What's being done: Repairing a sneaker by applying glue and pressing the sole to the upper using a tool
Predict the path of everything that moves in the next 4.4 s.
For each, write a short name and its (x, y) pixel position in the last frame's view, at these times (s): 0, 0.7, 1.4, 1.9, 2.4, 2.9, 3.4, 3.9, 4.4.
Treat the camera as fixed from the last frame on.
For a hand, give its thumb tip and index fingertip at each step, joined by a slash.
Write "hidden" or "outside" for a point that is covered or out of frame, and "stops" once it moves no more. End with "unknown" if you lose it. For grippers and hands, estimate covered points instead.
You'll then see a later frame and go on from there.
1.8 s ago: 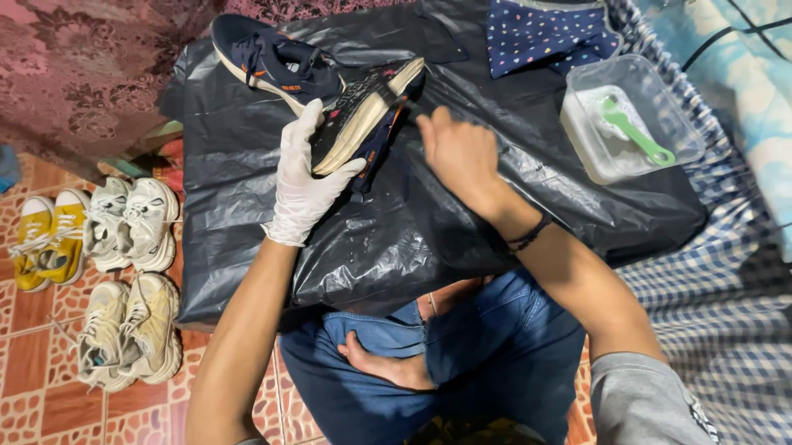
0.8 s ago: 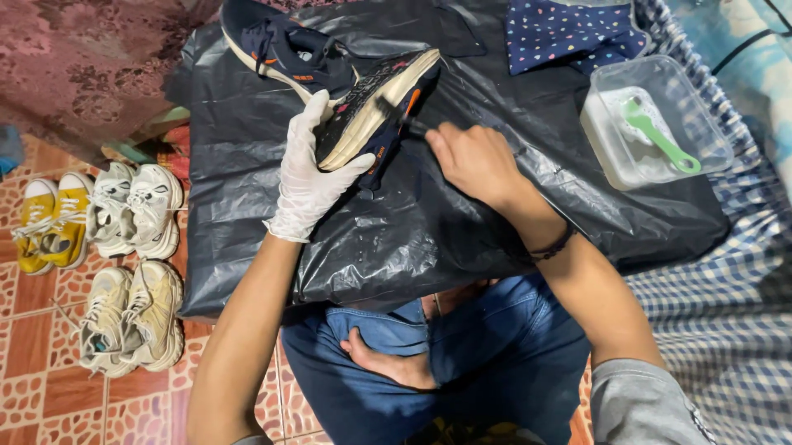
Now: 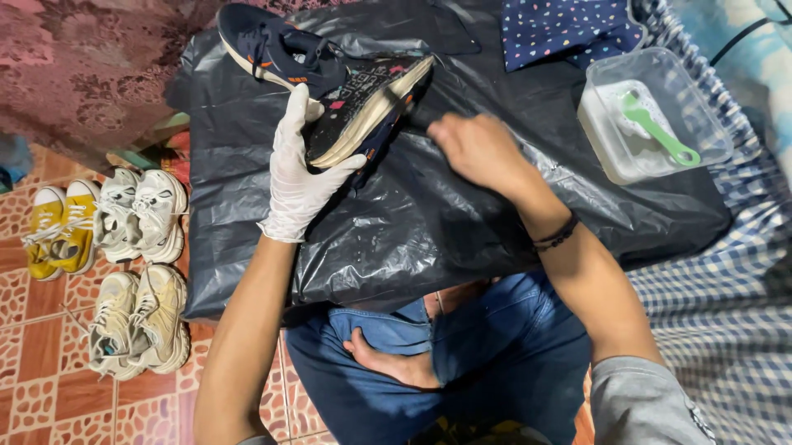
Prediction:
small black brush: (410, 115) (411, 107) (412, 98) (392, 113) (389, 114) (391, 112) (396, 108) (407, 90) (403, 111)
left hand: (364, 158)/(296, 89) (364, 156)/(294, 86) (352, 147)/(305, 95) (336, 141)/(292, 98) (336, 143)/(308, 107) (355, 150)/(324, 110) (361, 170)/(323, 109) (359, 167)/(322, 111) (358, 161)/(322, 107)
right hand: (432, 128)/(449, 143) (430, 128)/(450, 143) (427, 123)/(435, 145) (410, 133)/(422, 148) (407, 135)/(422, 154) (413, 124)/(415, 141) (413, 125)/(438, 139) (424, 108)/(446, 127) (428, 129)/(439, 147)

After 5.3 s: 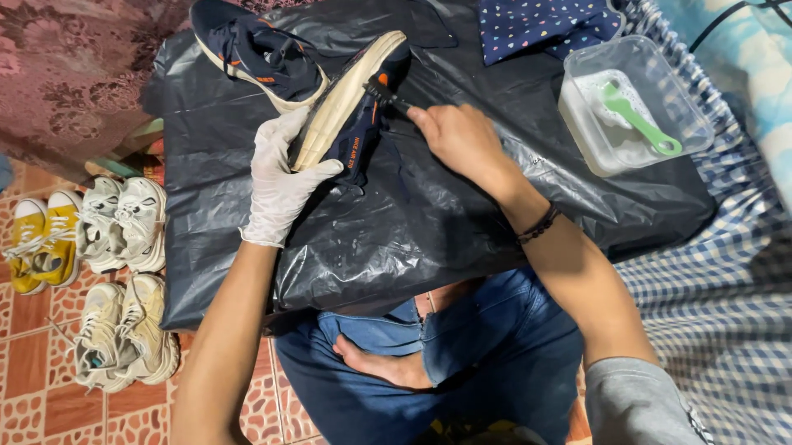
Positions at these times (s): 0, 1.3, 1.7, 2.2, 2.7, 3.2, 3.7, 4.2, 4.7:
small black brush: (392, 100) (375, 135) (374, 131) (374, 116) (404, 84) (390, 96) (374, 114) (366, 112) (386, 94)
left hand: (340, 165)/(300, 111) (340, 162)/(304, 113) (338, 162)/(303, 114) (343, 164)/(309, 116) (356, 168)/(323, 117) (349, 161)/(309, 107) (345, 161)/(288, 99) stops
right hand: (411, 108)/(433, 141) (397, 141)/(424, 160) (395, 140)/(411, 158) (392, 122)/(409, 140) (420, 98)/(445, 124) (403, 114)/(424, 133) (392, 129)/(419, 150) (387, 124)/(419, 143) (401, 109)/(430, 130)

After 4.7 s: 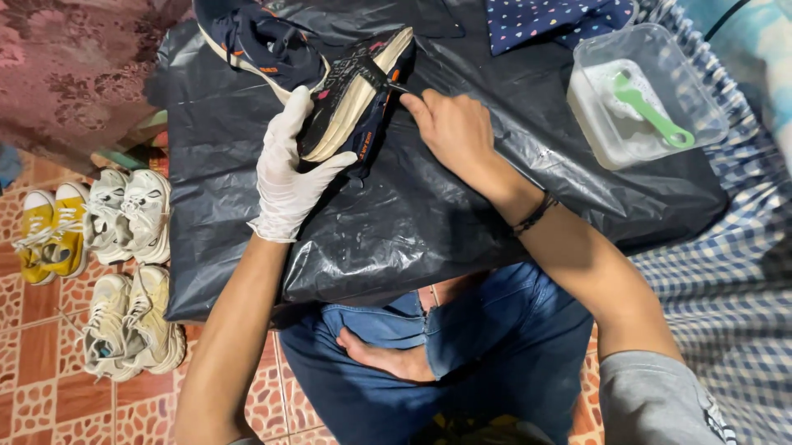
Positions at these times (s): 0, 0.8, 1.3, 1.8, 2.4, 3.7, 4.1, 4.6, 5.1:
small black brush: (389, 84) (398, 77) (397, 82) (399, 62) (389, 49) (371, 95) (369, 96) (357, 121) (373, 103)
left hand: (353, 154)/(292, 91) (352, 155)/(300, 93) (346, 161)/(306, 97) (354, 159)/(317, 99) (338, 152)/(304, 106) (331, 146)/(294, 95) (340, 150)/(305, 97) (342, 150)/(305, 93) (334, 151)/(300, 96)
right hand: (404, 100)/(433, 122) (420, 92)/(440, 116) (420, 100)/(436, 118) (429, 96)/(415, 64) (413, 73)/(413, 56) (406, 111)/(389, 89) (406, 113)/(387, 91) (394, 131)/(372, 109) (406, 117)/(386, 95)

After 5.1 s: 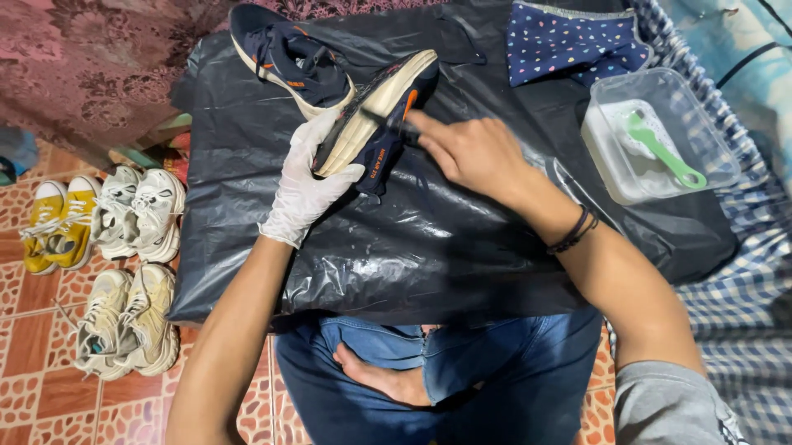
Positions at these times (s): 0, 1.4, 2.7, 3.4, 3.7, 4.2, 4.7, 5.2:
small black brush: (394, 125) (382, 143) (378, 134) (367, 151) (376, 139) (364, 159) (363, 161) (370, 149)
left hand: (351, 167)/(324, 113) (351, 164)/(322, 110) (361, 182)/(323, 107) (362, 181)/(327, 110) (362, 179)/(327, 111) (362, 174)/(328, 112) (362, 173)/(327, 110) (359, 168)/(325, 109)
right hand: (425, 141)/(406, 118) (419, 159)/(399, 137) (410, 153)/(397, 129) (396, 171)/(389, 144) (408, 160)/(398, 129) (398, 174)/(385, 147) (399, 178)/(377, 152) (405, 167)/(387, 139)

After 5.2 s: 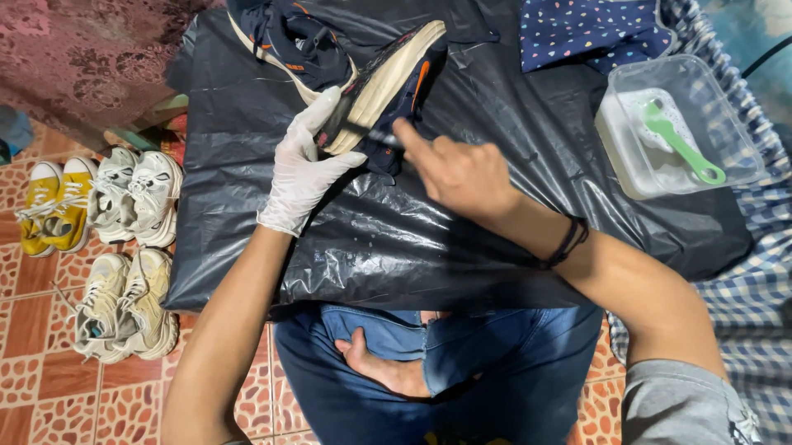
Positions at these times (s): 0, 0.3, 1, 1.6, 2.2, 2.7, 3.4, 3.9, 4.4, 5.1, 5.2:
navy sneaker with cream sole and orange logo: (382, 91) (384, 94) (385, 80) (386, 80) (391, 78) (394, 78) (395, 86) (395, 85) (396, 84) stops
small black brush: (376, 136) (362, 165) (383, 117) (386, 133) (400, 99) (399, 114) (436, 76) (437, 77) (435, 89) (441, 77) (434, 90)
left hand: (364, 155)/(330, 92) (376, 158)/(338, 91) (354, 135)/(324, 90) (357, 140)/(330, 87) (366, 147)/(326, 89) (377, 145)/(343, 93) (363, 147)/(337, 92) (361, 146)/(336, 90) (363, 147)/(339, 90) stops
right hand: (413, 155)/(395, 125) (397, 176)/(375, 149) (421, 140)/(405, 110) (417, 151)/(399, 124) (436, 123)/(426, 104) (431, 133)/(419, 113) (465, 95)/(459, 77) (464, 95)/(459, 76) (462, 102)/(454, 87) (468, 99)/(465, 79) (461, 107)/(452, 91)

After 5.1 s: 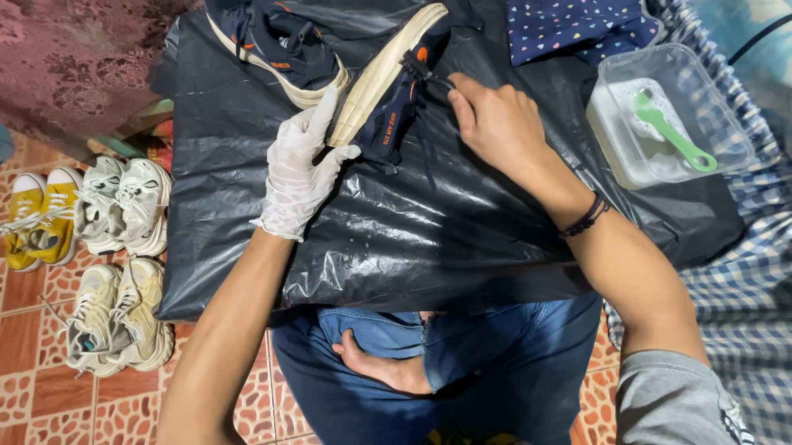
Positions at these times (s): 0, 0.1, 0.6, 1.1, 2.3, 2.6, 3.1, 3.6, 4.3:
small black brush: (428, 74) (421, 88) (436, 65) (429, 69) (438, 59) (424, 82) (426, 70) (414, 83) (387, 101)
right hand: (456, 96)/(453, 76) (450, 104)/(439, 88) (464, 84)/(459, 63) (458, 84)/(452, 66) (463, 78)/(462, 60) (451, 93)/(442, 80) (450, 87)/(443, 72) (443, 96)/(431, 79) (424, 127)/(408, 100)

